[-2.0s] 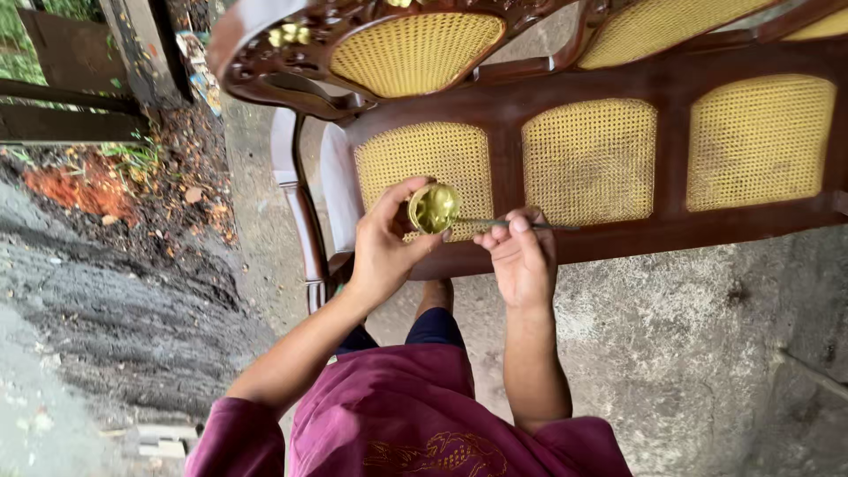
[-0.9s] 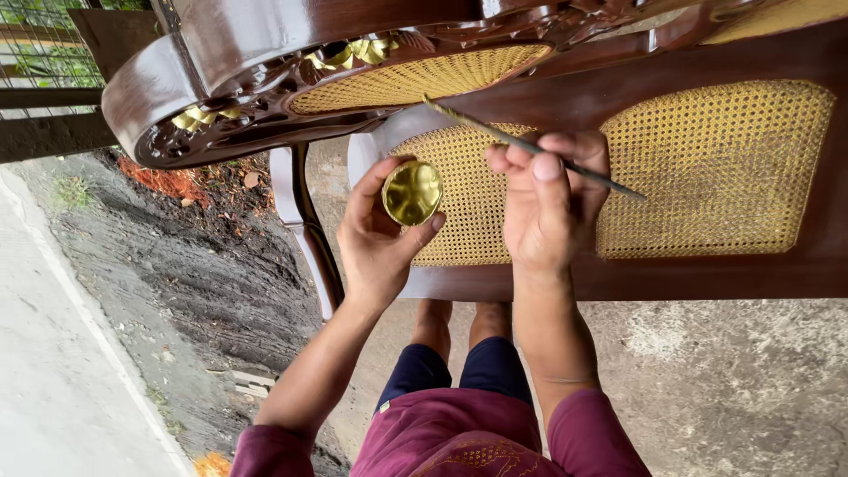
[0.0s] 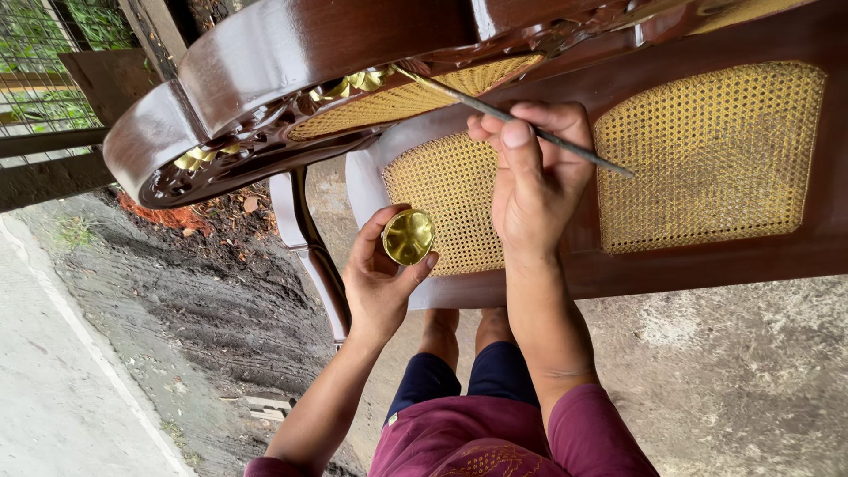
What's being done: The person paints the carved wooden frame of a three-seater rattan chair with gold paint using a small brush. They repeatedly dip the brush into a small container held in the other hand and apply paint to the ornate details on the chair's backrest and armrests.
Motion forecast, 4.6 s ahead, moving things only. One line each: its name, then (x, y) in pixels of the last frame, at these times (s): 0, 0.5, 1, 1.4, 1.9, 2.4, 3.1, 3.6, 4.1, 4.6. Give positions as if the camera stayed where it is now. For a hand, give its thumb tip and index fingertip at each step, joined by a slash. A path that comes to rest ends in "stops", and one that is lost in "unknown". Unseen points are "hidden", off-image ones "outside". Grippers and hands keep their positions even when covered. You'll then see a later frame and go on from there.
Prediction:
thin dark-handled paintbrush: (514, 121) (513, 113) (514, 102) (515, 100) (513, 99) (516, 101) (509, 93) (511, 98) (509, 96) (503, 94)
right hand: (517, 132)/(528, 113) (523, 124)/(527, 110) (522, 117)/(529, 99) (524, 109)/(527, 93) (523, 109)/(522, 98) (525, 111)/(529, 95) (514, 105)/(520, 88) (521, 106)/(523, 94) (518, 105)/(521, 90) (514, 105)/(517, 90)

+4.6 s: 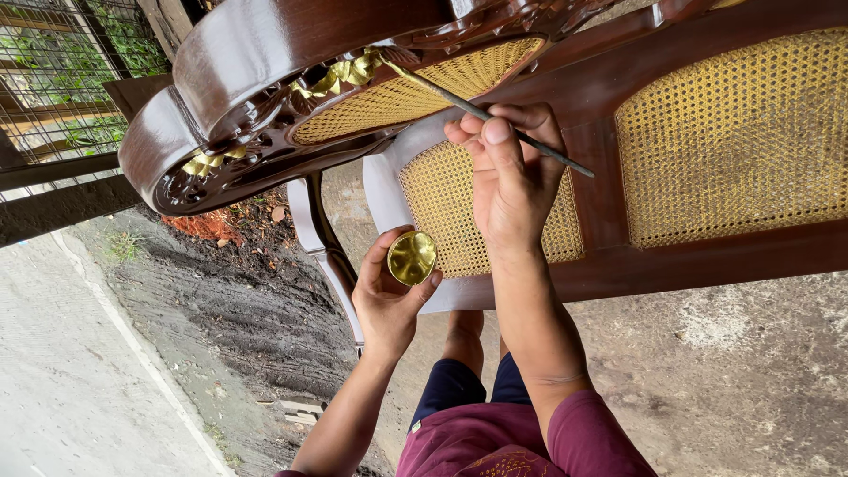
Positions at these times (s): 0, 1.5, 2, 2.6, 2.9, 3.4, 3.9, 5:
thin dark-handled paintbrush: (486, 118) (472, 119) (469, 121) (469, 120) (471, 118) (472, 112) (477, 119) (471, 106)
right hand: (497, 128)/(500, 113) (488, 128)/(489, 117) (487, 128)/(484, 119) (484, 126)/(483, 121) (485, 124)/(485, 116) (489, 122)/(490, 111) (481, 127)/(485, 117) (474, 123)/(486, 110)

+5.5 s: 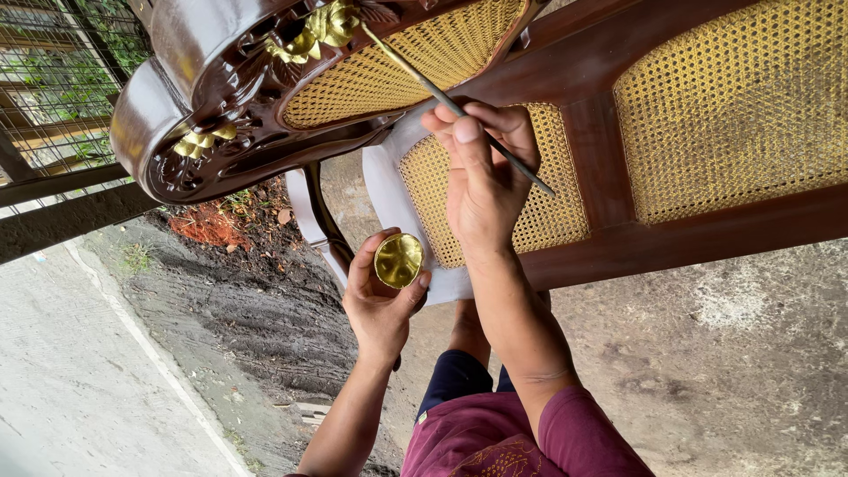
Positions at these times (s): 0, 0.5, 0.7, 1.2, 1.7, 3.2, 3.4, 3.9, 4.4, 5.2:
small round container of gold paint: (398, 260) (397, 261) (397, 263) (395, 261) (396, 260) (415, 322) (413, 329) (417, 363) (404, 385) (451, 412)
thin dark-handled paintbrush: (458, 110) (462, 129) (458, 112) (468, 117) (457, 116) (664, 368) (707, 382) (634, 366) (585, 403) (664, 449)
left hand: (425, 278)/(386, 236) (423, 278)/(384, 236) (423, 278)/(382, 237) (421, 279)/(383, 237) (421, 279)/(382, 236) (431, 351)/(407, 295) (432, 357)/(404, 303) (433, 392)/(408, 336) (418, 406)/(395, 362) (463, 440)/(449, 387)
right hand: (466, 129)/(471, 118) (463, 140)/(474, 128) (468, 124)/(473, 115) (466, 133)/(483, 125) (451, 129)/(466, 119) (662, 367)/(668, 356) (711, 378)/(714, 369) (636, 364)/(633, 356) (580, 399)/(579, 391) (666, 446)/(670, 435)

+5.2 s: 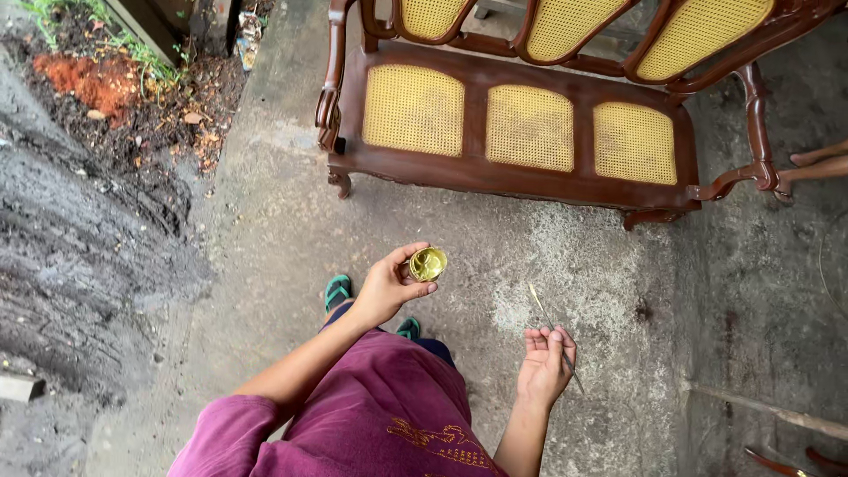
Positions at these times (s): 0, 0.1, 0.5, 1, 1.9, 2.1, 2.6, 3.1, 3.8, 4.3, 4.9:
small round container of gold paint: (425, 265) (419, 265) (371, 250) (343, 182) (390, 121) (402, 117) (408, 106) (444, 84) (448, 89) (450, 88) (445, 79)
thin dark-handled paintbrush: (556, 338) (555, 337) (519, 300) (476, 217) (500, 87) (506, 85) (545, 36) (485, 95) (475, 101) (488, 121) (498, 128)
left hand: (431, 286)/(428, 247) (426, 288)/(422, 248) (378, 270)/(373, 234) (353, 201)/(345, 165) (396, 135)/(391, 109) (410, 131)/(404, 105) (413, 119)/(412, 92) (441, 101)/(448, 64) (440, 105)/(451, 69) (441, 104)/(454, 67) (445, 94)/(449, 61)
right hand: (558, 333)/(561, 327) (556, 332)/(559, 326) (521, 301)/(523, 293) (477, 221)/(479, 215) (503, 100)/(505, 91) (509, 95)/(513, 89) (538, 45)/(546, 43) (477, 90)/(487, 92) (466, 94)/(474, 88) (479, 115)/(484, 113) (501, 130)/(505, 125)

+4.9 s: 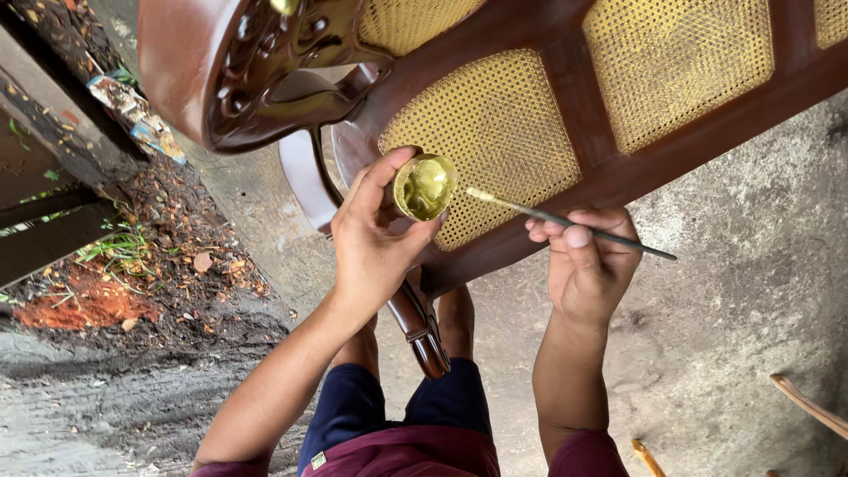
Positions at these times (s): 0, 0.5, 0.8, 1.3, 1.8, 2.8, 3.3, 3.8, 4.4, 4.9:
small round container of gold paint: (424, 187) (397, 196) (404, 199) (404, 198) (404, 196) (393, 193) (391, 190) (401, 185) (394, 191) (393, 186)
thin dark-handled paintbrush: (571, 225) (605, 82) outside outside outside outside outside outside outside outside
left hand: (440, 213)/(410, 148) (419, 219)/(383, 161) (426, 223)/(392, 168) (425, 222)/(400, 164) (422, 220)/(400, 160) (414, 217)/(390, 158) (410, 216)/(386, 154) (419, 213)/(399, 150) (413, 218)/(393, 155) (412, 212)/(388, 149)
right hand: (578, 227)/(582, 212) (610, 114)/(627, 105) (574, 31)/(577, 29) (583, 11)/(582, 8) outside outside/(592, 4) (594, 6)/(596, 9) outside/(592, 11) outside/(594, 5) outside

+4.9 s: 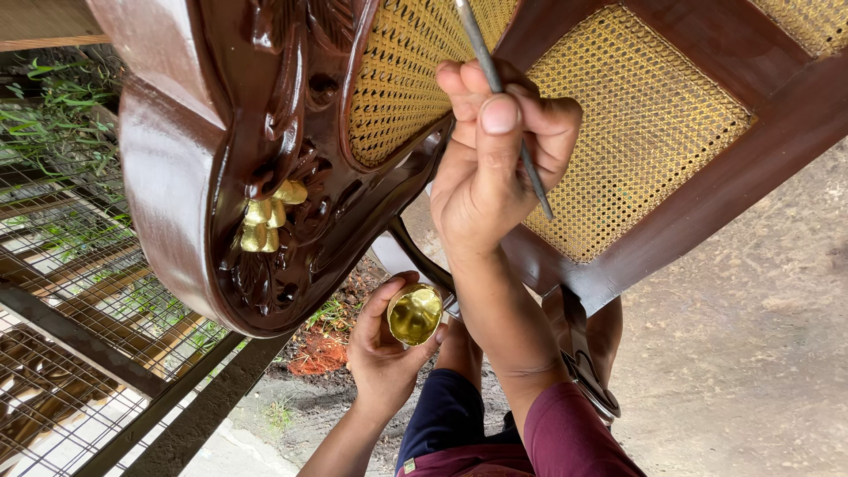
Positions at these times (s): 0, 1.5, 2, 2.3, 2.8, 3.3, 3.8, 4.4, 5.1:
small round container of gold paint: (415, 314) (417, 315) (417, 317) (409, 314) (392, 308) (394, 312) (391, 316) (394, 309) (466, 234)
thin dark-handled paintbrush: (497, 86) (472, 69) (453, 63) (416, 69) (341, 105) (306, 126) (313, 127) (357, 134) (577, 333)
left hand: (442, 331)/(403, 281) (448, 331)/(403, 282) (448, 332)/(400, 284) (442, 329)/(390, 282) (428, 321)/(378, 276) (431, 325)/(378, 278) (428, 327)/(373, 281) (431, 324)/(377, 275) (490, 255)/(440, 204)
right hand: (500, 109)/(507, 111) (486, 102)/(487, 95) (474, 84)/(464, 89) (450, 104)/(458, 87) (377, 123)/(377, 95) (341, 143)/(336, 116) (339, 136)/(333, 113) (381, 147)/(379, 124) (543, 314)/(562, 307)

